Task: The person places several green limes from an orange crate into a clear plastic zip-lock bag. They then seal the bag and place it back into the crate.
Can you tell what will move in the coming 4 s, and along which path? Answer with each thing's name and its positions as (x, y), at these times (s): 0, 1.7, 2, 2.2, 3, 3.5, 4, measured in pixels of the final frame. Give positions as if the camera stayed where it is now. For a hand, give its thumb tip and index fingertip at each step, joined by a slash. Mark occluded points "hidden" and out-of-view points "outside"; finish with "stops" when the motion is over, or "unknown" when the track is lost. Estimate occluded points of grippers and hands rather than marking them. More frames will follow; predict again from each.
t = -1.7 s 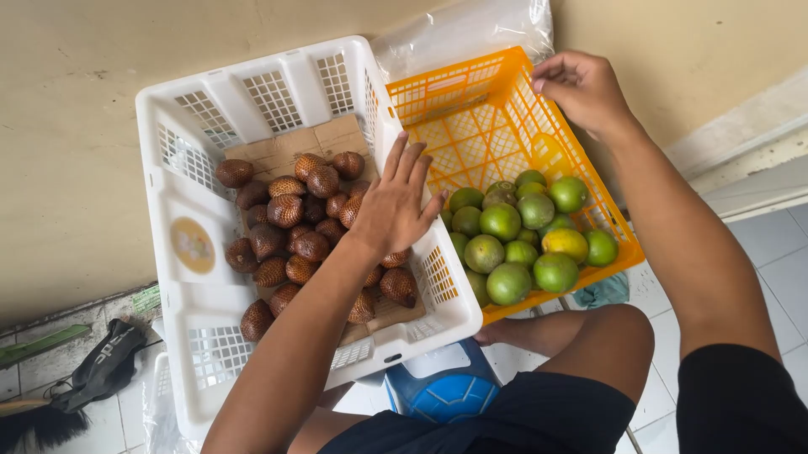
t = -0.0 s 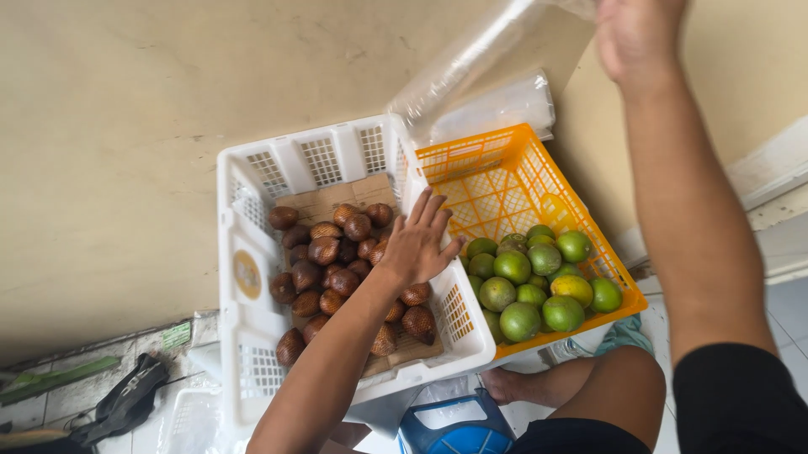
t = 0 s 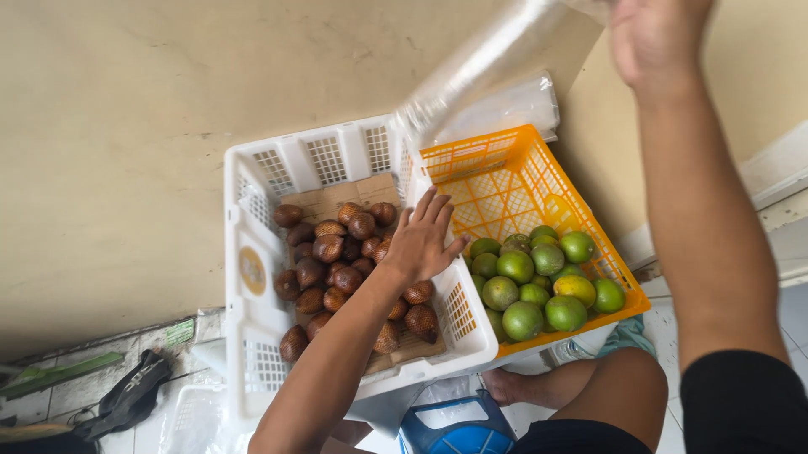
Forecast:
clear zip-lock bag: (486, 57) (429, 190) (388, 171) (385, 182) (437, 217) (471, 199) (505, 167)
left hand: (464, 234)/(452, 213) (357, 177)/(375, 170) (307, 165)/(315, 163) (328, 161)/(328, 166) (438, 211)/(438, 206) (422, 201)/(425, 194) (461, 244)/(454, 222)
right hand: outside (499, 69)/(513, 48) unknown

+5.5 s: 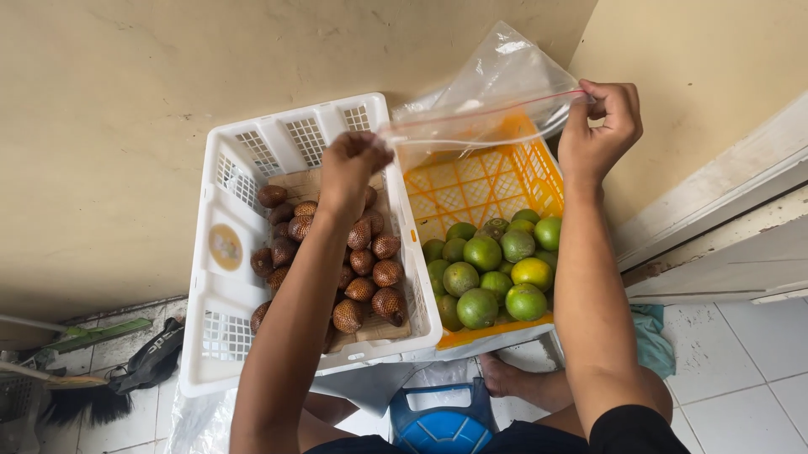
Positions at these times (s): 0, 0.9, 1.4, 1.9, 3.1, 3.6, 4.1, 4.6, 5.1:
clear zip-lock bag: (486, 107) (479, 115) (484, 126) (488, 125) (487, 108) (489, 110) (488, 133) (489, 124) (509, 116)
left hand: (381, 145)/(376, 144) (393, 122)/(395, 133) (386, 114)/(386, 126) (404, 137)/(393, 141) (402, 136)/(380, 120) (400, 139)/(396, 129) (406, 137)/(407, 151) (412, 144)/(398, 140) (411, 147)/(408, 142)
right hand: (586, 97)/(581, 90) (565, 94)/(566, 97) (579, 113)/(587, 126) (580, 116)/(582, 93) (591, 95)/(594, 85) (582, 98)/(587, 86) (573, 106)/(573, 115) (573, 120)/(581, 88) (611, 96)/(612, 90)

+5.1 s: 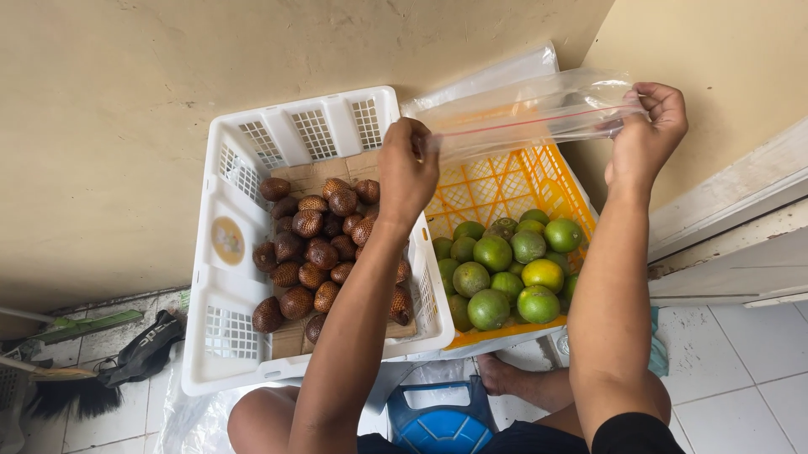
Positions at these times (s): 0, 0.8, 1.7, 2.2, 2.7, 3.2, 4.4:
clear zip-lock bag: (528, 113) (490, 116) (501, 131) (500, 129) (497, 110) (510, 123) (509, 113)
left hand: (426, 142)/(424, 137) (393, 136)/(372, 124) (408, 131)/(408, 138) (421, 138)/(410, 132) (392, 130)/(380, 127) (419, 130)/(422, 136) (392, 131)/(383, 122)
right hand: (631, 97)/(634, 90) (588, 112)/(591, 98) (595, 105)/(597, 131) (581, 124)/(598, 90) (600, 105)/(614, 92) (601, 102)/(602, 124) (596, 124)/(603, 98)

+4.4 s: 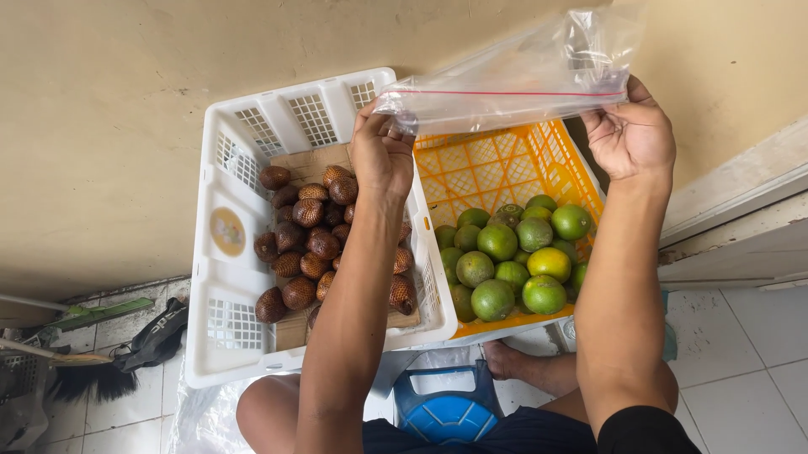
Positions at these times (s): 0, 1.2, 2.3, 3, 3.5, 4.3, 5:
clear zip-lock bag: (511, 91) (515, 114) (487, 159) (492, 156) (495, 156) (479, 150) (485, 157)
green lime: (544, 294) (544, 294) (544, 294) (544, 294) (544, 294) (544, 294) (545, 220)
left hand: (389, 113)/(379, 105) (429, 114)/(413, 108) (490, 195)/(473, 130) (490, 191)/(481, 186) (473, 199)/(468, 199) (465, 190)/(462, 186) (468, 190)/(467, 187)
right hand: (605, 101)/(613, 73) (616, 87)/(609, 74) (501, 165)/(503, 148) (492, 192)/(502, 150) (487, 207)/(481, 176) (495, 205)/(490, 183) (523, 234)/(515, 210)

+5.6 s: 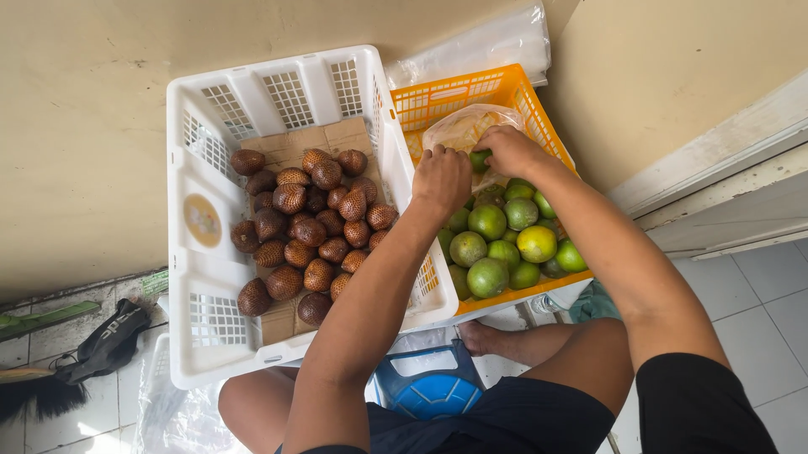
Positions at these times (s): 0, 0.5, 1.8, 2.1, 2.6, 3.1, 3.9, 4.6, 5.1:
clear zip-lock bag: (470, 136) (476, 139) (468, 132) (469, 131) (476, 129) (484, 129) (481, 129) (479, 133) (485, 127)
green lime: (487, 277) (487, 277) (494, 131) (487, 128) (491, 149) stops
dull green lime: (467, 248) (467, 248) (467, 248) (467, 248) (467, 248) (467, 248) (467, 248) (502, 113) (476, 157)
left hand: (461, 171)/(456, 168) (460, 172)/(458, 167) (462, 166)/(464, 153) (455, 161)/(460, 153) (444, 158)/(456, 150) (431, 147)/(452, 117) (432, 151)/(443, 130) (429, 154)/(446, 131) (439, 157)/(449, 148)
right hand: (486, 161)/(474, 149) (541, 209)/(537, 206) (478, 148)/(490, 118) (479, 143)/(486, 114) (495, 148)/(488, 145) (455, 177)/(458, 174) (484, 233)/(463, 212) (498, 125)/(505, 97) (470, 156)/(461, 151)

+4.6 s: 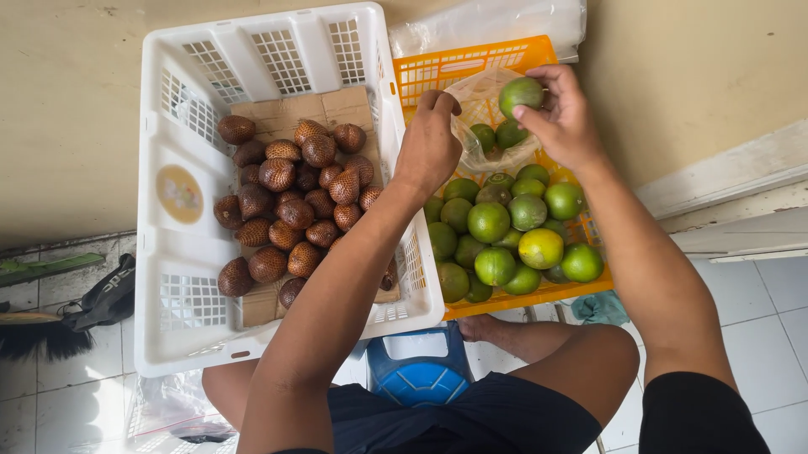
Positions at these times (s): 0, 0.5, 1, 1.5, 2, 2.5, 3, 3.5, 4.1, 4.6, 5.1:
dull green lime: (521, 97) (488, 144) hidden hidden hidden hidden hidden hidden hidden hidden hidden
bright green lime: (581, 264) (581, 264) (581, 264) (581, 264) (583, 260) (642, 138) hidden hidden hidden hidden hidden
left hand: (434, 139)/(455, 115) (445, 143)/(458, 133) (442, 140)/(451, 126) (447, 139)/(454, 124) (454, 138)/(458, 126) (454, 135)/(465, 125) (457, 136)/(464, 127) (452, 132)/(454, 124) (460, 138)/(453, 131) stops
right hand: (515, 113)/(527, 80) (482, 143)/(472, 137) (505, 168)/(501, 163) (552, 193)/(547, 192) (584, 278)/(576, 239) (641, 151)/(641, 114) (478, 139)/(466, 123) (505, 127)/(499, 111) (554, 186)/(546, 168) (542, 191)/(539, 175) (536, 268)/(540, 229)

